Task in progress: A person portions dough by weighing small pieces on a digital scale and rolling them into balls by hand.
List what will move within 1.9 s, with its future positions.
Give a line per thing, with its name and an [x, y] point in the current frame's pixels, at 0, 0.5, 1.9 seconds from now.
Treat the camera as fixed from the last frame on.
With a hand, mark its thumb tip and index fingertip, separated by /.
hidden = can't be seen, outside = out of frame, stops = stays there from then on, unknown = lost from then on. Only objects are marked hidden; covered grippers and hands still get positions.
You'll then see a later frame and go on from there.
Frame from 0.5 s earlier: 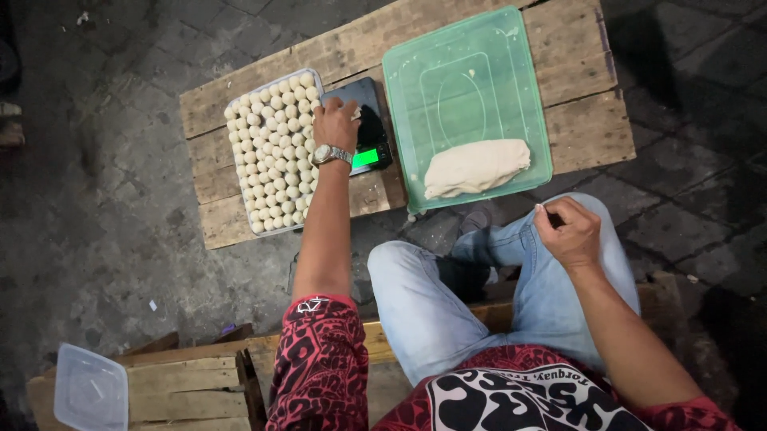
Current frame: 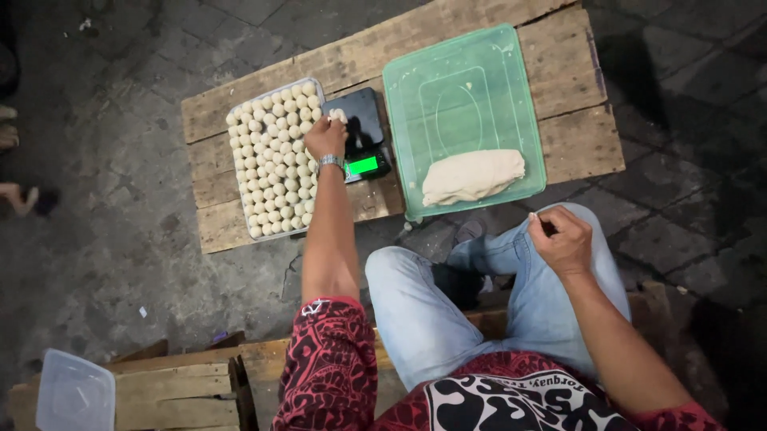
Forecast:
small piece of white dough: [338, 116] [432, 221] [467, 326]
left hand: [339, 123]/[335, 116] [431, 229]/[427, 212] [463, 352]/[457, 327]
right hand: [532, 214]/[538, 226] [461, 235]/[463, 214] [474, 327]/[477, 312]

